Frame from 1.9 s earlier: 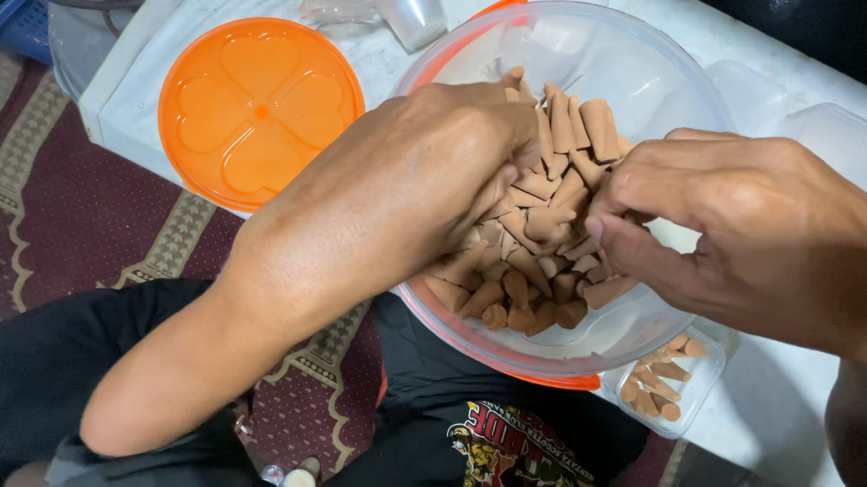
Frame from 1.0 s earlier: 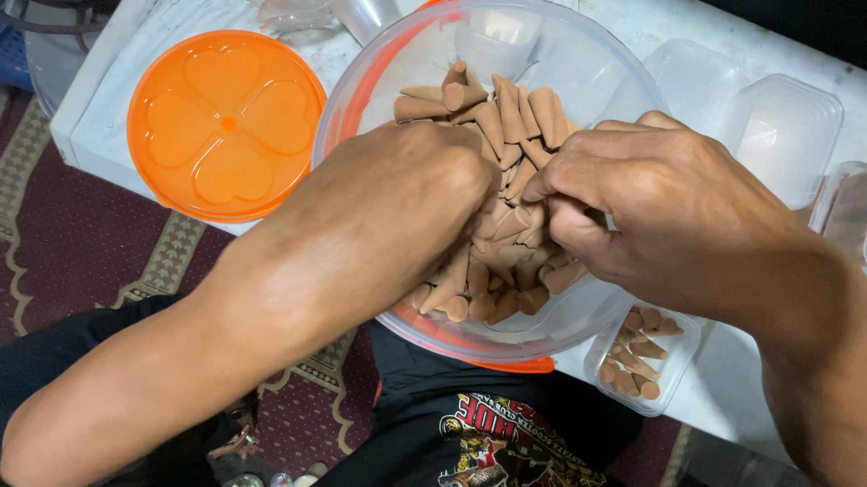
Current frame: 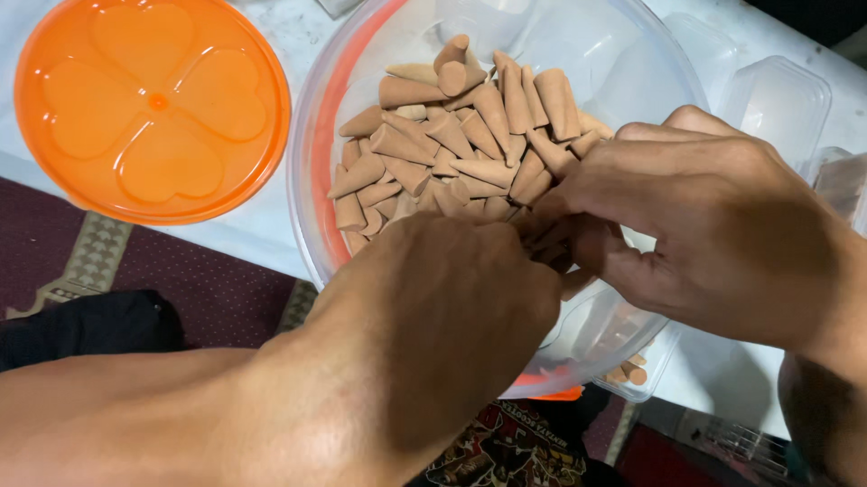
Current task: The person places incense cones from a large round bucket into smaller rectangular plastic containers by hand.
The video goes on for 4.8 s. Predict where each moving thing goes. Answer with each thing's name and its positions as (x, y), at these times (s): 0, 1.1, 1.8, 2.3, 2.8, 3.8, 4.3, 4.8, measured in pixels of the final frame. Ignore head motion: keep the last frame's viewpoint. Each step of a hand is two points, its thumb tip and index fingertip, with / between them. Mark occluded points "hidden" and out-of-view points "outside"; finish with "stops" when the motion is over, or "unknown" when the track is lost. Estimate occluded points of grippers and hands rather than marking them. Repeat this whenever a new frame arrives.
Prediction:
brown incense cone: hidden (589, 333) (708, 347) (667, 324) (648, 318) hidden hidden hidden
left hand: (471, 293)/(503, 306) (526, 290)/(495, 289) (758, 392)/(744, 374) (639, 300)/(649, 264) (631, 305)/(646, 274) (730, 468)/(796, 380) (429, 252)/(432, 206) (441, 268)/(461, 212)
right hand: (590, 213)/(544, 222) (614, 353)/(580, 332) (710, 362)/(728, 339) (665, 328)/(676, 331) (644, 331)/(648, 324) (718, 288)/(725, 286) (594, 238)/(581, 228) (552, 250)/(568, 296)

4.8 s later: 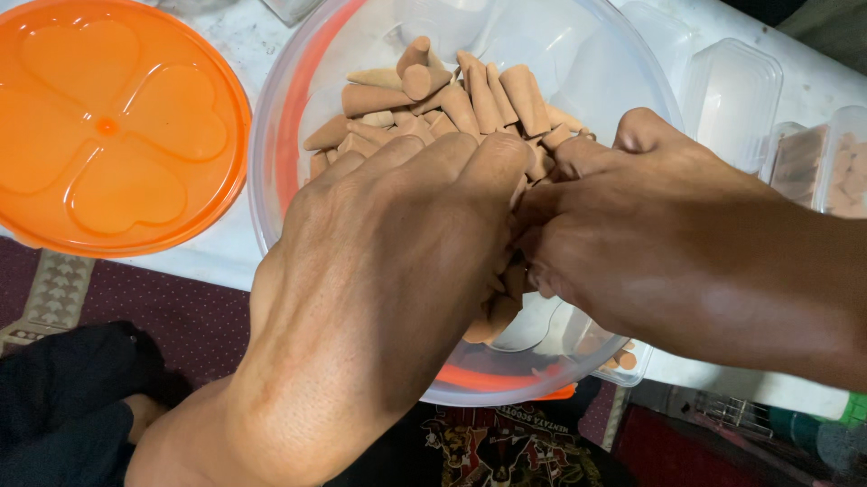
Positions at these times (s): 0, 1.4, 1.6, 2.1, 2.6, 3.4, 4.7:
brown incense cone: hidden (547, 229) (549, 236) (733, 356) (719, 357) (664, 341) (665, 327)
left hand: (454, 295)/(472, 237) (455, 229)/(451, 232) (461, 222)/(452, 231) (721, 376)/(731, 367) (681, 345)/(695, 322) (623, 314)/(628, 281) (616, 312)/(624, 280)
right hand: (557, 262)/(578, 307) (556, 228)/(608, 248) (558, 246)/(588, 263) (737, 393)/(724, 358) (723, 369)/(741, 348) (669, 345)/(688, 342) (668, 332)/(688, 335)

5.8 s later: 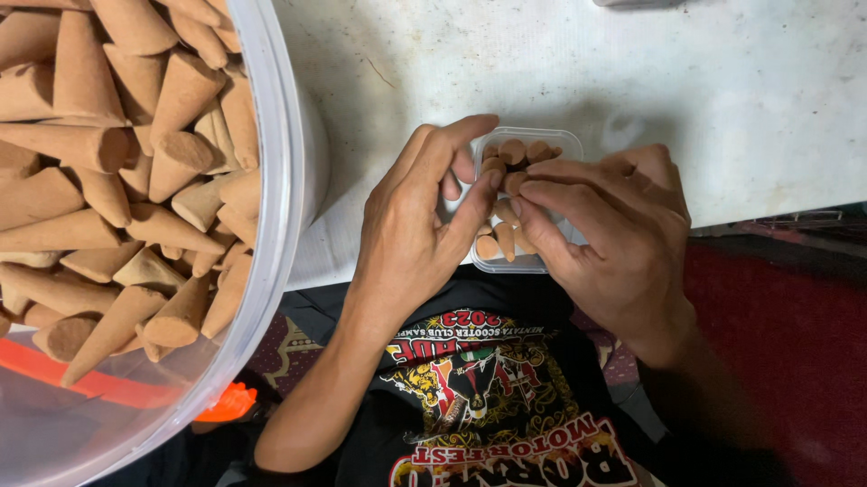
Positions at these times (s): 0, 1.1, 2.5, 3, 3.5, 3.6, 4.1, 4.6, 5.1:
left hand: (488, 176)/(497, 131) (490, 170)/(495, 128) (485, 167)/(483, 120) (507, 178)/(499, 124) (510, 176)/(499, 122) (508, 177)/(499, 122) (498, 178)/(470, 111) outside outside
right hand: (517, 183)/(524, 192) (523, 183)/(520, 184) (554, 179)/(536, 172) (546, 185)/(532, 176) (531, 192)/(524, 188) (530, 191)/(526, 188) (552, 193)/(558, 194) (550, 206)/(550, 159) outside

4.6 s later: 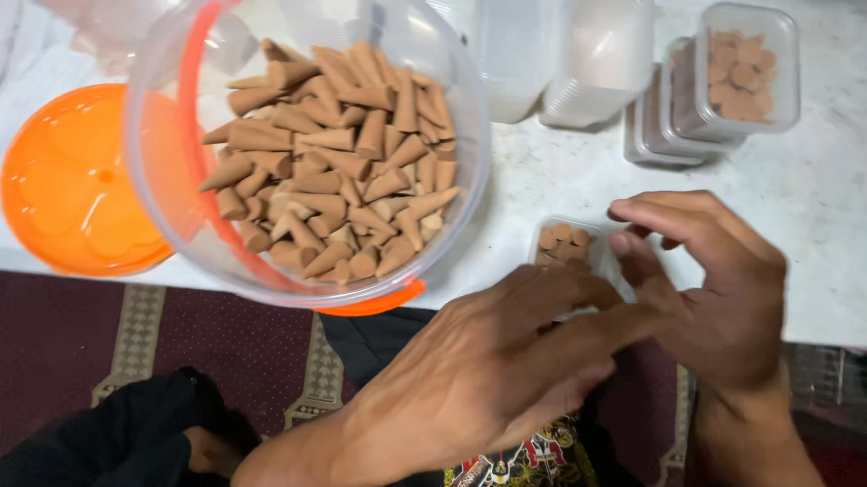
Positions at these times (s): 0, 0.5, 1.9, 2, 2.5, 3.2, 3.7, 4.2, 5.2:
brown incense cone: hidden hidden (383, 184) (396, 182) (544, 166) (709, 263) (652, 264) (605, 283) (587, 293)
left hand: (591, 354)/(643, 304) (282, 107)/(286, 102) (320, 144)/(302, 152) (317, 145)/(297, 157) (507, 174)/(522, 116) (720, 274)/(724, 252) (577, 234)/(587, 212) (556, 251)/(558, 207) (553, 249)/(570, 221)
right hand: (610, 235)/(613, 209) (386, 122)/(383, 117) (380, 192)/(400, 199) (400, 191)/(414, 200) (546, 190)/(528, 149) (721, 279)/(728, 251) (671, 274)/(681, 257) (611, 290)/(634, 289) (590, 321)/(589, 313)

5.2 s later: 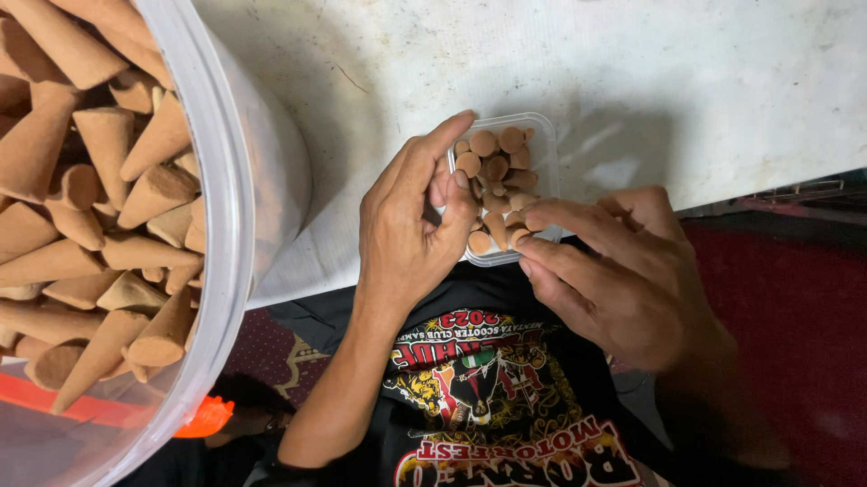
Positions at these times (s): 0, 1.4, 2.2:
left hand: (455, 172)/(468, 121) outside/(381, 394) outside
right hand: (526, 256)/(524, 246) (496, 324)/(442, 271) outside

